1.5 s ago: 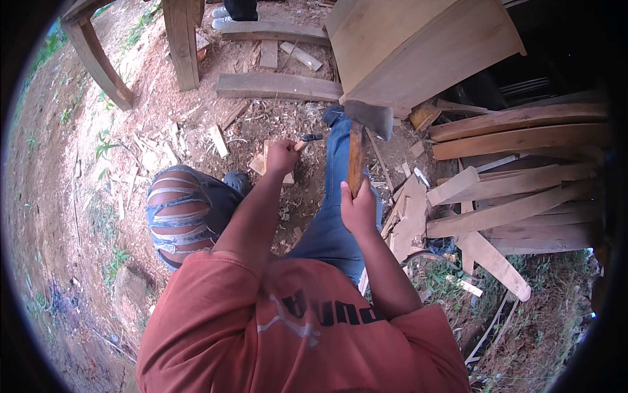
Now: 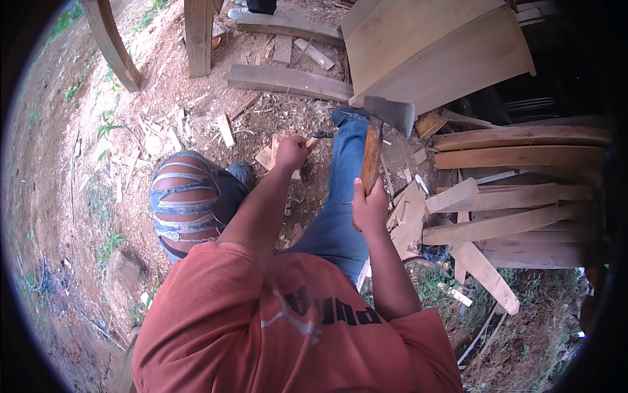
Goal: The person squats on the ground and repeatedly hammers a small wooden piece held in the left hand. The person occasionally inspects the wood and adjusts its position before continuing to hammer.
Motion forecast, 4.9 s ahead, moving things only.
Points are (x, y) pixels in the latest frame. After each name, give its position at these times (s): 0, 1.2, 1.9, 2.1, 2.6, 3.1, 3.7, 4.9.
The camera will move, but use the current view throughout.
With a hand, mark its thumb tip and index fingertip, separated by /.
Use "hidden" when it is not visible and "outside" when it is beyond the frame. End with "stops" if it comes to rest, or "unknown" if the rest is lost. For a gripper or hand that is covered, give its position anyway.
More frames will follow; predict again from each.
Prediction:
hatchet with brown wooden handle: (372, 152) (353, 164) (364, 164) (363, 163) (376, 168) (347, 173) (357, 172) (361, 161)
right hand: (354, 182)/(361, 184) (353, 193)/(361, 192) (357, 192)/(362, 191) (359, 192)/(366, 190) (356, 196)/(365, 191) (351, 201)/(360, 197) (354, 197)/(363, 195) (356, 193)/(365, 191)

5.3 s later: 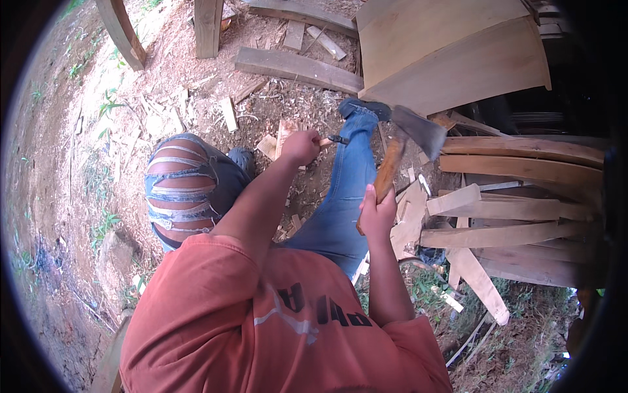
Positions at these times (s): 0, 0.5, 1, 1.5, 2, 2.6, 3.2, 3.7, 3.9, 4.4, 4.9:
hatchet with brown wooden handle: (391, 162) (358, 172) (368, 167) (383, 177) (357, 175) (363, 175) (390, 168) (355, 178) (388, 171) (353, 177) (378, 158)
right hand: (362, 191)/(369, 189) (356, 200)/(365, 198) (355, 197)/(363, 196) (356, 202)/(361, 203) (354, 205)/(363, 206) (358, 200)/(366, 199) (361, 194)/(369, 194) (350, 203)/(360, 204) (360, 193)/(365, 196) (352, 199)/(361, 200) (361, 188)/(368, 189)

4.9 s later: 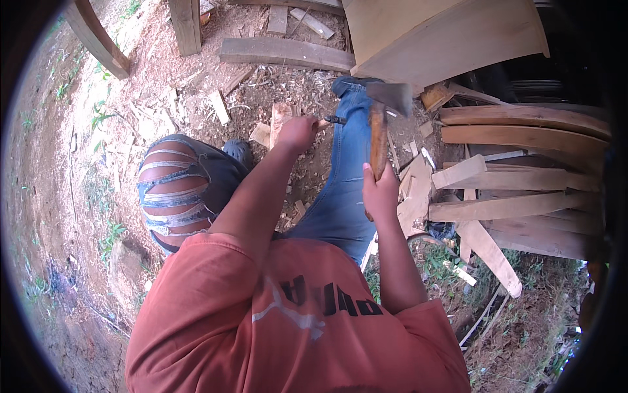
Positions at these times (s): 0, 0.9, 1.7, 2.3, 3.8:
hatchet with brown wooden handle: (378, 138) (357, 153) (380, 140) (357, 150) (383, 152)
right hand: (363, 169)/(371, 170) (353, 179)/(362, 178) (362, 174)/(369, 174) (356, 178)/(365, 179) (360, 174)/(367, 175)

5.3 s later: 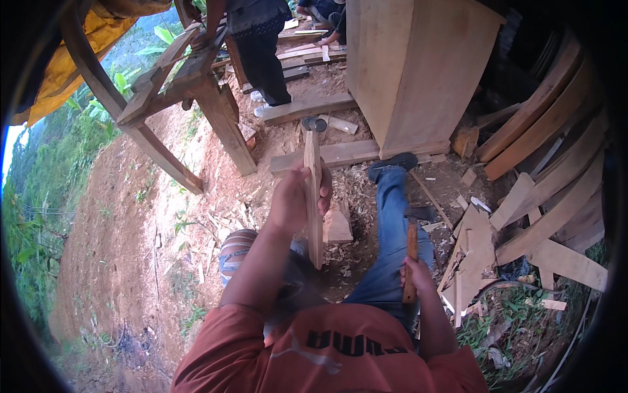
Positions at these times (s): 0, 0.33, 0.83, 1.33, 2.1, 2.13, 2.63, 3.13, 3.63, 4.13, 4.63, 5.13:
hatchet with brown wooden handle: (412, 246) (409, 245) (408, 245) (358, 251) (354, 260) (354, 260) (354, 260) (354, 260) (354, 260) (363, 267) (367, 247) (353, 218)
small hammer with pale wooden handle: (314, 189) (300, 193) (302, 198) (314, 193) (325, 221) (325, 220) (340, 216) (354, 220) (362, 210) (317, 208) (329, 213) (328, 213)
left hand: (304, 166)/(321, 166) (286, 171)/(308, 181) (291, 179)/(312, 192) (315, 182)/(324, 186) (343, 217)/(333, 211) (344, 216)/(335, 210) (352, 220)/(344, 212) (362, 227)/(356, 214) (322, 221)/(317, 204) (315, 198)/(312, 192) stops
right hand: (407, 258)/(406, 263) (405, 257)/(404, 262) (404, 257)/(403, 262) (355, 258)/(357, 262) (363, 194)/(367, 191) (363, 193)/(368, 192) (374, 197)/(374, 204) (384, 191)/(387, 202) (422, 187)/(415, 195) (359, 265)/(364, 263) (378, 266)/(385, 255) (358, 242)/(368, 230)

